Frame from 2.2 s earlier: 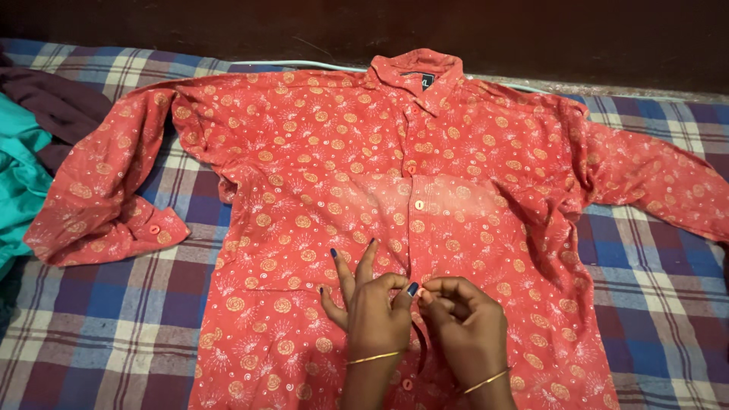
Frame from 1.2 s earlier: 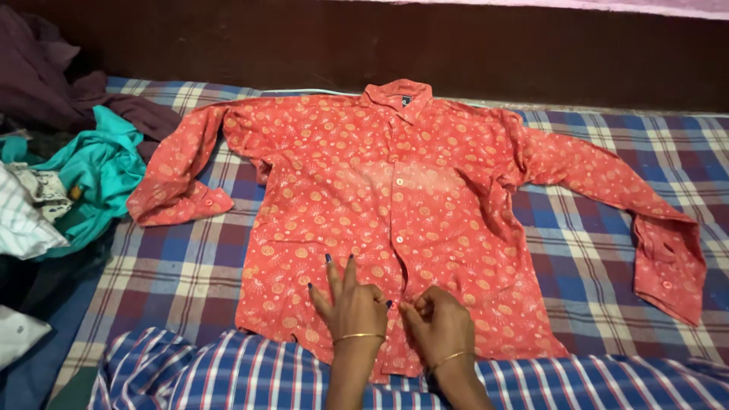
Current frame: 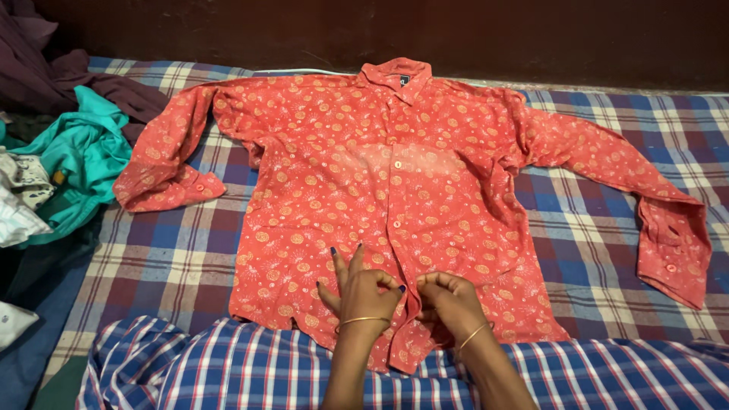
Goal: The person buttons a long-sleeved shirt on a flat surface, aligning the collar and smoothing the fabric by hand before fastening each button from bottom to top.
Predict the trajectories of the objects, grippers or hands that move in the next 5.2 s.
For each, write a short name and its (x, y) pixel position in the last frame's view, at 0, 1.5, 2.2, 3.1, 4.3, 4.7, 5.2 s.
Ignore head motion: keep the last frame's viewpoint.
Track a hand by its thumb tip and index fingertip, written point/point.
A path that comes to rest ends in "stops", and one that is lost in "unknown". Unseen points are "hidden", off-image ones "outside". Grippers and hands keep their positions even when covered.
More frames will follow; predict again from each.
red patterned long-sleeved shirt: (390, 211) (391, 211) (391, 210) (391, 210) (377, 218) (374, 210) (361, 199)
left hand: (397, 293)/(397, 291) (397, 289)/(395, 284) (403, 288)/(399, 283) (394, 285)/(393, 286) (432, 241)/(429, 232) (497, 208)/(498, 182) (354, 250)/(346, 242)
right hand: (422, 284)/(418, 287) (424, 278)/(419, 284) (417, 287)/(409, 288) (405, 290)/(410, 288) (515, 263)/(530, 252) (497, 266)/(507, 258) (460, 278)/(464, 266)

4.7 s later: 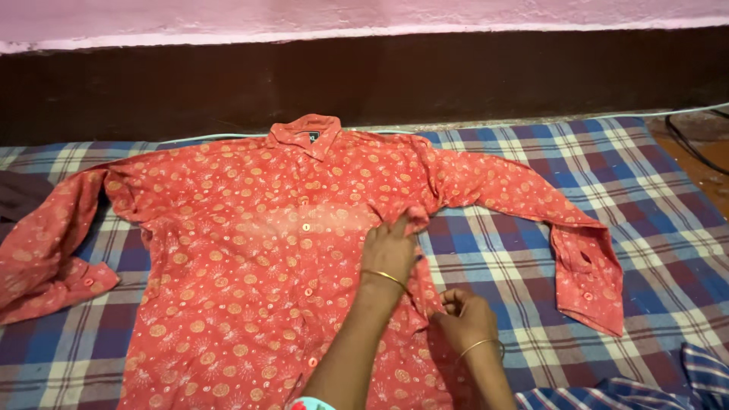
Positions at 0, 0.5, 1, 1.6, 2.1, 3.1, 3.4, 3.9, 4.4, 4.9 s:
red patterned long-sleeved shirt: (296, 273) (277, 267) (275, 264) (277, 285) (230, 306) (319, 254) (325, 256) (329, 311) (329, 313) (316, 335)
left hand: (420, 254)/(418, 228) (275, 324)/(266, 317) (387, 260)/(383, 235) (226, 217)/(213, 207) (205, 291)/(139, 244) (246, 310)/(224, 302) (265, 291)/(224, 265) (215, 351)/(194, 355) (235, 290)/(221, 286) (229, 316)/(223, 331)
right hand: (432, 314)/(442, 302) (392, 337)/(396, 322) (376, 357)/(377, 335) (407, 325)/(417, 321) (339, 355)/(349, 316) (422, 300)/(415, 246) (374, 304)/(372, 266) outside (390, 287)/(399, 254) (406, 358)/(407, 344)

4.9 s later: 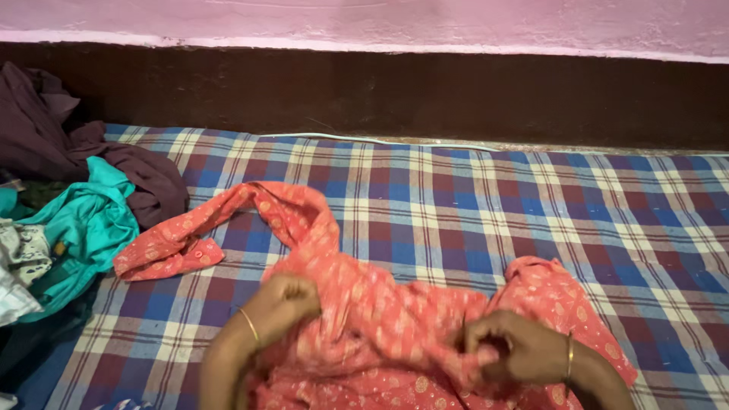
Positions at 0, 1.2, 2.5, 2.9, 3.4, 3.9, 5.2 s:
red patterned long-sleeved shirt: (393, 330) (415, 316) (426, 250) (427, 223) (419, 234) (421, 247) (425, 235)
left hand: (318, 300)/(311, 312) (301, 255)/(287, 265) (317, 169)/(316, 139) (341, 240)/(326, 194) (274, 277)/(259, 249) (278, 337)/(295, 314) (288, 163)/(241, 112)
right hand: (478, 369)/(480, 356) (553, 265)/(562, 255) (569, 171)/(572, 168) (470, 252)/(470, 237) (379, 325)/(375, 306) (399, 334)/(397, 324) (357, 293)/(362, 276)

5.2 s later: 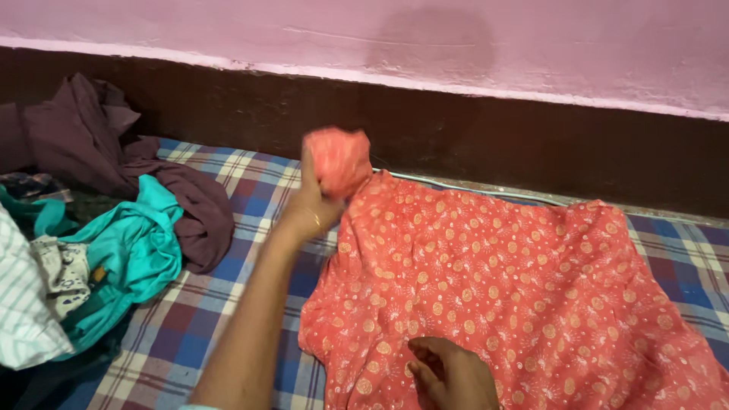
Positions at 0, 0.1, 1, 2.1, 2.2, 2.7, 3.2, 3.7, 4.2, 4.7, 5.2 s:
red patterned long-sleeved shirt: (496, 302) (496, 304) (466, 318) (464, 324) (463, 325) (460, 329) (487, 336) (497, 369) (479, 348) (484, 364) (484, 364)
left hand: (342, 201)/(297, 143) (339, 254)/(299, 198) (270, 293)/(242, 262) (275, 322)/(270, 302) (279, 335)/(283, 315) (299, 357)/(298, 319) (314, 336)/(315, 332) (252, 390)/(238, 409) (231, 334)/(204, 317) outside/(422, 406) outside
right hand: (411, 363)/(415, 341) (415, 362)/(417, 343) (396, 358)/(396, 329) (356, 382)/(360, 376) (346, 388)/(359, 372) (423, 311)/(435, 287) (406, 376)/(404, 372) outside outside outside outside/(720, 407)

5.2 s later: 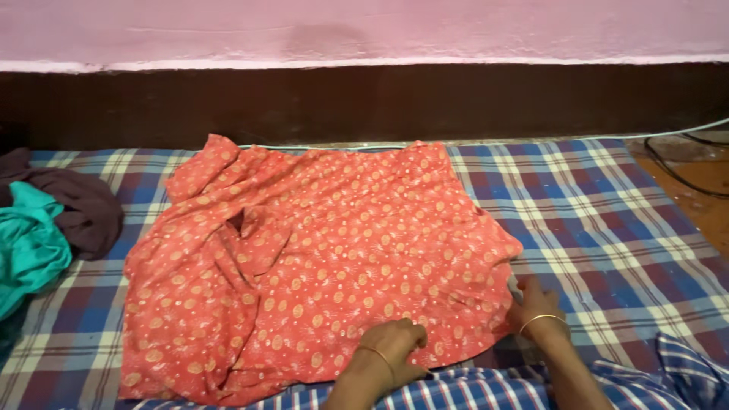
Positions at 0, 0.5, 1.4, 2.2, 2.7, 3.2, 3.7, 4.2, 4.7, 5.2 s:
red patterned long-sleeved shirt: (319, 268) (358, 253) (331, 251) (351, 246) (359, 250) (353, 244) (369, 241) (365, 247) (373, 244) (367, 248)
left hand: (421, 373)/(417, 349) (507, 348)/(502, 291) (438, 260)/(457, 256) (544, 383)/(541, 353) (511, 357)/(515, 339) (512, 368)/(517, 351) (533, 348)/(511, 290) (534, 378)/(520, 344) (542, 344)/(541, 336) (557, 380)/(559, 371)
right hand: (506, 303)/(527, 284) (533, 306)/(539, 290) (507, 240)/(473, 256) (546, 233)/(557, 213) (498, 243)/(492, 251) (534, 259)/(532, 259) (526, 281)/(533, 289) (524, 279)/(542, 325) (520, 287)/(543, 298) (547, 278)/(561, 265)

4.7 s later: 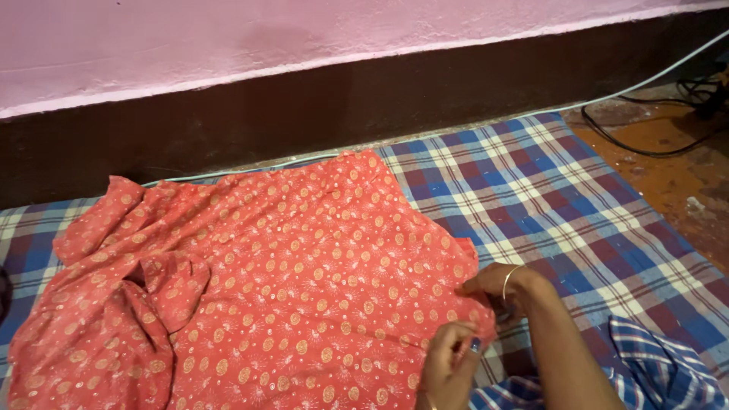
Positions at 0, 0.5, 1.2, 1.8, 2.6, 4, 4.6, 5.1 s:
red patterned long-sleeved shirt: (262, 298) (265, 297) (263, 266) (248, 264) (264, 272) (275, 277) stops
left hand: (482, 352)/(481, 343) (504, 380)/(505, 370) (338, 197)/(338, 185) (300, 200)/(299, 191) (353, 215)/(354, 190) (448, 268)/(425, 230) (478, 299)/(450, 278) (475, 302)/(469, 293)
right hand: (455, 290)/(478, 298) (482, 271)/(492, 255) (382, 188)/(401, 170) (330, 230)/(313, 191) (438, 195)/(443, 188) (459, 224)/(462, 220) (430, 219)/(436, 219) (445, 207)/(448, 208)

